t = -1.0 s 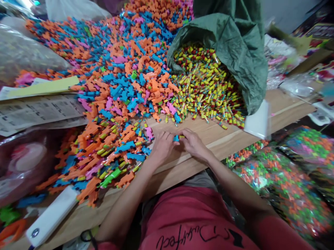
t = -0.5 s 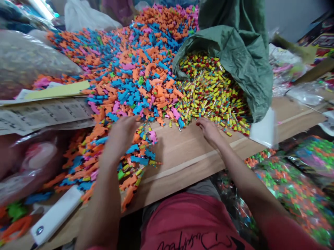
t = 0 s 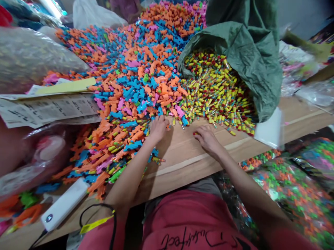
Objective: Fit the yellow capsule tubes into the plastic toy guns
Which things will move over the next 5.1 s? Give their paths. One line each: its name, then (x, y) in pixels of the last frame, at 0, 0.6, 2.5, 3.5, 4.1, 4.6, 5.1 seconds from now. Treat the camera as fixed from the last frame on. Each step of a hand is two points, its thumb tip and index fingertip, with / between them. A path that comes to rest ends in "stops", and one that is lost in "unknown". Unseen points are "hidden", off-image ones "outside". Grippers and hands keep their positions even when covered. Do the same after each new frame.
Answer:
orange toy gun: (168, 127) (181, 152) hidden hidden hidden hidden hidden
orange toy gun: hidden hidden hidden (177, 131) (180, 137) (181, 140) (160, 137)
yellow capsule tube: hidden hidden hidden (186, 129) (187, 136) (186, 140) (171, 136)
left hand: (167, 128)/(169, 127) (176, 150)/(190, 149) (152, 120)/(157, 112) (179, 140)/(180, 130) (176, 141)/(178, 141) (172, 143)/(180, 137) (148, 142)/(158, 135)
right hand: (195, 135)/(193, 135) (197, 140)/(193, 137) (213, 123)/(212, 121) (187, 132)/(183, 128) (189, 138)/(183, 135) (187, 141)/(181, 137) (180, 137)/(178, 136)

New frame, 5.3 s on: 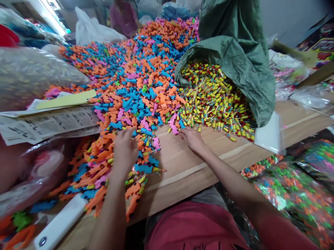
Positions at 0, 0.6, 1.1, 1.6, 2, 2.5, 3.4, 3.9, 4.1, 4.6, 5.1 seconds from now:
pink toy gun: (174, 128) (175, 135) (182, 140) (180, 146) (180, 148) (162, 151) (106, 152) stops
yellow capsule tube: hidden (181, 141) (189, 142) (186, 147) (186, 148) (170, 150) hidden hidden hidden hidden hidden
blue toy gun: (182, 124) (182, 124) (182, 124) (182, 124) (182, 124) (182, 124) (182, 124) (188, 141) (187, 144) (180, 155) (179, 157)
yellow capsule tube: hidden hidden hidden hidden hidden hidden hidden (197, 135) (192, 143) (187, 148) (184, 151)
left hand: (136, 139)/(139, 129) (172, 135)/(177, 127) (179, 141)/(183, 139) (177, 148)/(181, 145) (175, 149)/(181, 146) (152, 154)/(162, 150) (162, 148)/(168, 146) (188, 144)/(190, 139) (185, 145)/(188, 140) (181, 153)/(184, 147) (173, 155)/(182, 150)
right hand: (181, 134)/(179, 135) (184, 142)/(181, 139) (191, 144)/(187, 141) (186, 149)/(181, 145) (186, 150)/(181, 147) (172, 147)/(169, 148) (170, 132)/(167, 134) (196, 136)/(193, 135) (193, 143)/(188, 141) (187, 151)/(182, 147) (184, 154)/(181, 155)

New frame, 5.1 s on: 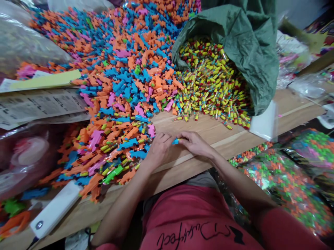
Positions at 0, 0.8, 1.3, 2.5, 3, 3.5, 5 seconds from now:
yellow capsule tube: hidden hidden (183, 120) (183, 135) (182, 129) (181, 133) hidden
left hand: (169, 142)/(178, 137) (133, 107)/(129, 100) (163, 114)/(158, 104) (169, 124)/(165, 117) (164, 129)/(165, 126) (174, 137)/(173, 134) (160, 138)/(164, 133)
right hand: (180, 141)/(177, 142) (175, 121)/(175, 121) (183, 124)/(181, 119) (183, 136)/(178, 132) (182, 131)/(180, 126) (183, 135)/(177, 131) (197, 127)/(193, 125)

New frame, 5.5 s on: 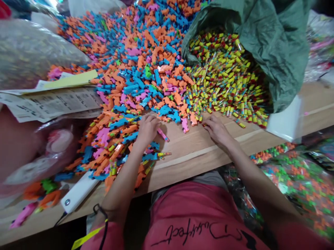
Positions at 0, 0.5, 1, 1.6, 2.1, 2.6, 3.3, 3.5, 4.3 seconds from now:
orange toy gun: hidden hidden hidden hidden hidden hidden (183, 132) (184, 135) (186, 143)
yellow capsule tube: (204, 124) (197, 132) (170, 158) hidden hidden (187, 144) (192, 132) (190, 135) hidden
left hand: (158, 123)/(160, 123) (171, 128)/(170, 124) (104, 185)/(99, 180) (126, 171)/(112, 166) (130, 163)/(129, 155) (170, 122)/(173, 122) (185, 135)/(186, 131) (185, 137)/(187, 133) (181, 145)/(191, 141)
right hand: (204, 126)/(200, 126) (197, 134)/(195, 132) (174, 161)/(167, 156) (151, 174)/(151, 166) (149, 168)/(145, 164) (187, 145)/(182, 143) (192, 134)/(186, 131) (191, 138)/(186, 133) (187, 142)/(186, 147)

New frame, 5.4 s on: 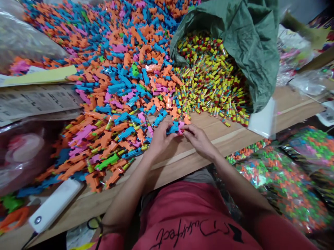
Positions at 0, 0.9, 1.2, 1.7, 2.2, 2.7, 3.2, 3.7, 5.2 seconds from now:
blue toy gun: (173, 129) (178, 137) (167, 135) hidden hidden hidden hidden hidden hidden
yellow capsule tube: (183, 129) (182, 136) (176, 133) hidden hidden hidden hidden hidden hidden
blue toy gun: hidden (175, 126) (175, 126) (175, 126) (172, 125) (179, 132) (182, 136) (112, 125) hidden
yellow capsule tube: hidden hidden hidden hidden (190, 128) (186, 131) (188, 134) (123, 120) hidden
left hand: (176, 133)/(175, 127) (174, 138)/(182, 134) (162, 137)/(168, 134) (174, 128)/(172, 124) (169, 129)/(170, 120) (177, 135)/(182, 127) (174, 139)/(184, 131) (121, 127)/(121, 111) (178, 134)/(182, 131)
right hand: (185, 132)/(180, 129) (182, 136)/(177, 138) (185, 134)/(182, 133) (215, 126)/(218, 128) (190, 130)/(187, 127) (184, 133)/(180, 127) (186, 137)/(181, 135) (210, 113)/(209, 111) (186, 134)/(181, 130)

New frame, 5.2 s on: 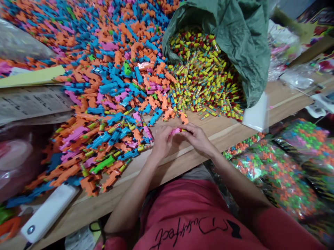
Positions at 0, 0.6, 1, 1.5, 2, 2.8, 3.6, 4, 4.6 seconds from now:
pink toy gun: (176, 131) (179, 136) (128, 123) (106, 122) stops
yellow capsule tube: (183, 130) (183, 134) (139, 118) hidden hidden hidden hidden hidden hidden
blue toy gun: hidden hidden hidden hidden (174, 129) (174, 135) (175, 136) (124, 117) hidden
yellow capsule tube: hidden hidden hidden (203, 120) (182, 127) (182, 135) (182, 134) (132, 118) hidden
blue toy gun: hidden hidden hidden hidden (161, 115) (161, 115) (161, 115) (161, 115) (168, 125)
left hand: (174, 133)/(178, 130) (175, 137)/(180, 136) (134, 127)/(132, 120) (157, 121)/(157, 118) (174, 134)/(177, 126) (167, 136)/(175, 134) (168, 136)/(177, 132) (130, 118)/(133, 107) (169, 128)/(168, 122)
right hand: (181, 133)/(176, 128) (183, 135)/(179, 136) (193, 123)/(190, 119) (199, 122)/(200, 119) (180, 129)/(175, 125) (179, 137)/(175, 134) (178, 136)/(175, 135) (204, 112)/(201, 110) (186, 125)/(182, 122)

